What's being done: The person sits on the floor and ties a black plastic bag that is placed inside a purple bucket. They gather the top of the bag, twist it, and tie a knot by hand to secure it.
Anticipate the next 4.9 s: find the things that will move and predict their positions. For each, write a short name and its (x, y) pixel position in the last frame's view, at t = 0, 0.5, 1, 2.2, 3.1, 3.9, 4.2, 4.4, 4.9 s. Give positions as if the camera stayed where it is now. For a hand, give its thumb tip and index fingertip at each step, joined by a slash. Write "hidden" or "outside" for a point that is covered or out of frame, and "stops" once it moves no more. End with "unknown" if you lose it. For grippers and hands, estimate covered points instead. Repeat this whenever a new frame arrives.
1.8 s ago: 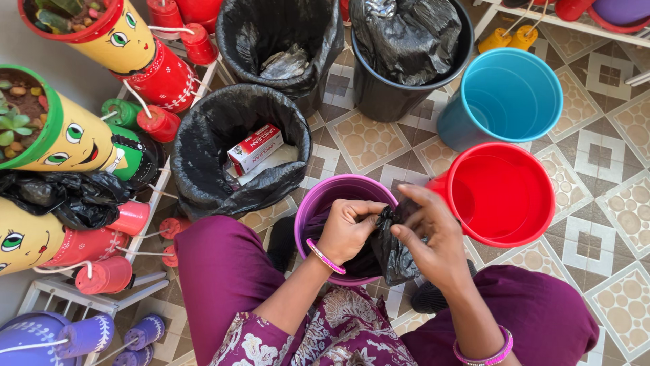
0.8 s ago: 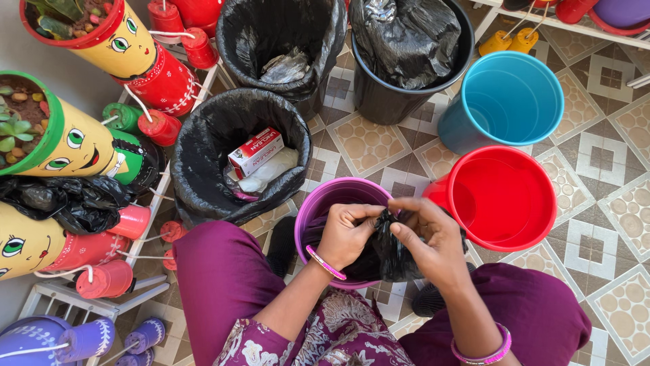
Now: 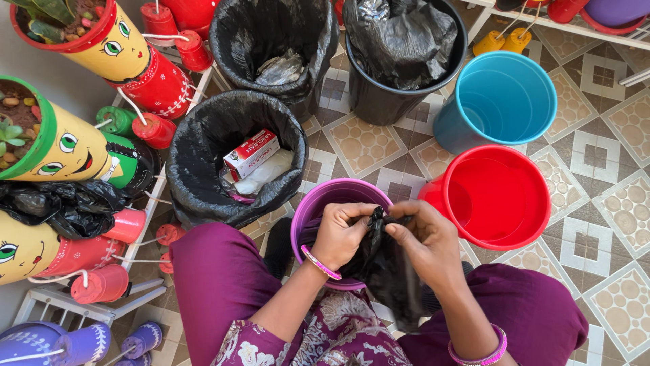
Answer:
black plastic bag: (386, 262) (370, 256) (374, 244) (378, 244) (369, 239) (374, 261) stops
left hand: (375, 218)/(383, 212) (380, 221)/(388, 216) (378, 216)/(387, 211) (384, 218)/(393, 213) (372, 198)/(379, 191) (383, 211)/(391, 204) (381, 213)/(387, 205) (382, 212)/(388, 205) (383, 209)/(390, 200)
right hand: (389, 229)/(394, 213) (392, 223)/(397, 221) (394, 224)/(400, 217) (402, 224)/(403, 222) (402, 254)/(378, 247) (388, 235)/(408, 220) (395, 222)/(399, 212) (398, 217)/(402, 211) (393, 212)/(395, 207)

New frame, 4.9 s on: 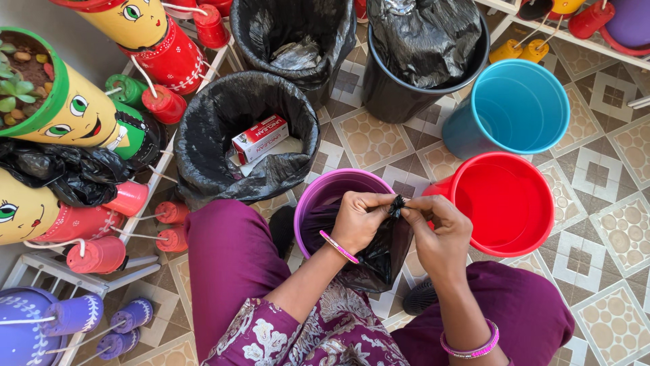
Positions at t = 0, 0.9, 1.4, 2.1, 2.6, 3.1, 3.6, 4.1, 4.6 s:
black plastic bag: (380, 254) (382, 255) (379, 250) (379, 252) (380, 237) (389, 241) (371, 251) stops
right hand: (405, 210)/(408, 205) (410, 214)/(415, 211) (406, 212)/(415, 208) (410, 210)/(414, 208) (403, 231)/(418, 202) (425, 260)/(417, 231) (396, 230)/(406, 221) (412, 227)/(415, 223) (411, 214)/(413, 208)

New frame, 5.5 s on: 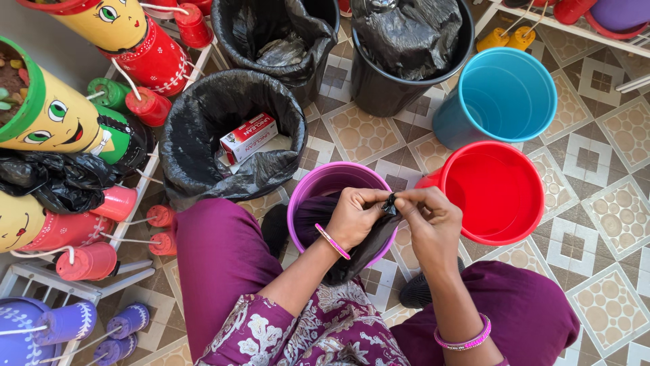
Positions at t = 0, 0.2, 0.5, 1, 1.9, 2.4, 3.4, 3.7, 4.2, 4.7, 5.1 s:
black plastic bag: (370, 242) (367, 241) (373, 239) (373, 244) (387, 228) (390, 239) (386, 243) (382, 245) (387, 239) stops
left hand: (389, 204)/(398, 200) (386, 197)/(393, 192) (388, 200)/(395, 193) (391, 208)/(398, 201) (374, 186)/(376, 177) (388, 193)/(392, 186) (388, 200)/(394, 193) (386, 201)/(393, 194) (389, 203)/(396, 197) (388, 205)/(394, 197) (383, 198)/(389, 191)
right hand: (398, 200)/(400, 196) (390, 210)/(405, 205) (401, 212)/(403, 208) (402, 208)/(405, 201) (461, 261)/(461, 235) (427, 264)/(436, 224) (404, 212)/(408, 196) (397, 222)/(407, 198) (403, 211)/(404, 208) (395, 199)/(398, 194) (399, 230)/(407, 199)

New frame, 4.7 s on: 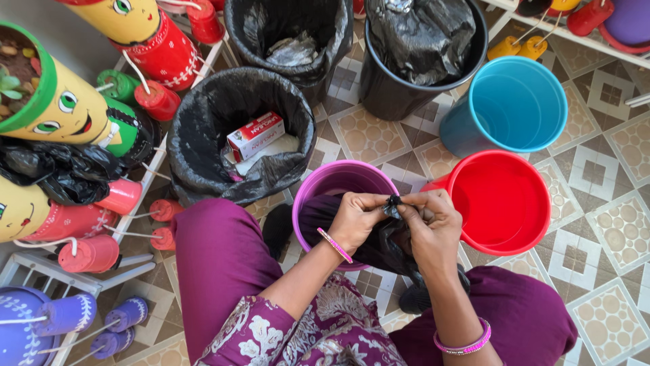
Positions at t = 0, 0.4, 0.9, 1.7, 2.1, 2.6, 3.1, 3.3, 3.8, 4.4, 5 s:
black plastic bag: (389, 244) (387, 244) (420, 248) (399, 216) (403, 226) (400, 227) (391, 246) (390, 247) (394, 238) (392, 268) (387, 273)
left hand: (392, 210)/(398, 202) (387, 203)/(393, 196) (380, 231)/(393, 228) (386, 208)/(393, 199) (385, 202)/(392, 193) (388, 210)/(395, 203) (382, 205)/(390, 197) (382, 206)/(391, 197) (384, 205)/(391, 197) (390, 212)/(399, 207) (393, 218)/(401, 211)
right hand: (400, 205)/(403, 199) (402, 236)/(412, 205) (500, 255)/(507, 246) (414, 226)/(418, 214) (392, 268)/(408, 234) (423, 225)/(422, 220) (368, 291)/(387, 271) (409, 237)/(399, 234) (359, 297)/(358, 272) (408, 224)/(415, 211) (403, 216)/(407, 214)

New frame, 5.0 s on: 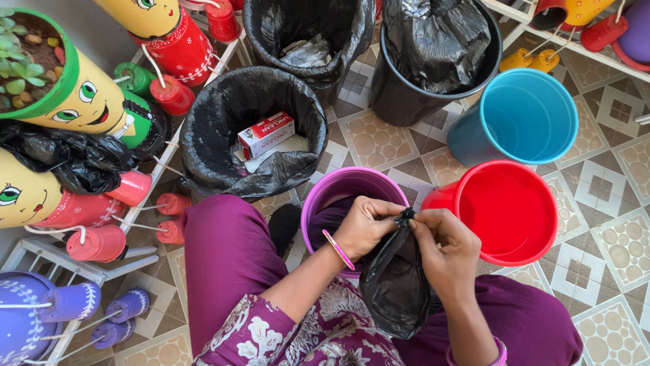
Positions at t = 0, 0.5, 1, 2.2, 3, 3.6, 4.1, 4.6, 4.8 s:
black plastic bag: (395, 277) (392, 278) (395, 280) (398, 268) (398, 271) (399, 266) (395, 264) (390, 264) (387, 263)
left hand: (403, 222)/(412, 215) (403, 217)/(410, 216) (404, 217)/(411, 211) (401, 211)/(408, 206) stops
right hand: (415, 221)/(419, 219) (416, 214)/(416, 213) (415, 210)/(419, 211) (418, 206)/(417, 201) (416, 219)/(424, 211) (413, 215)/(414, 212) (422, 203)/(419, 203) (410, 214)/(411, 210) (406, 210)/(408, 204)

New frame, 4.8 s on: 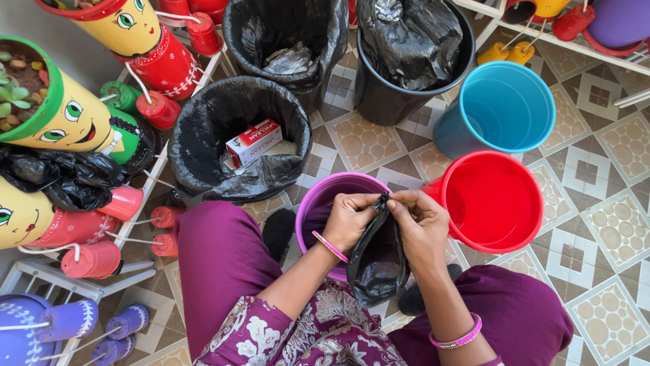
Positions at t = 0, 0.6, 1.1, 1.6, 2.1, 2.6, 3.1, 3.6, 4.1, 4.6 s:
black plastic bag: (377, 257) (385, 253) (379, 254) (386, 256) (376, 249) (369, 241) (390, 231) (390, 222) (384, 237) (386, 240)
left hand: (385, 206)/(391, 198) (382, 202)/(390, 199) (385, 205)/(392, 201) (383, 202)/(391, 197) (388, 208)/(393, 201) (380, 198)/(387, 192) (371, 193)/(376, 184) (384, 203)/(390, 196) (382, 208)/(388, 201) (388, 211)/(393, 204)
right hand: (390, 204)/(392, 198) (403, 212)/(410, 199) (400, 206)/(403, 207) (396, 208)/(401, 200) (393, 204)/(396, 200) (408, 223)/(391, 213) (471, 245)/(459, 252) (403, 234)/(423, 208) (390, 218)/(399, 204) (394, 209)/(400, 203)

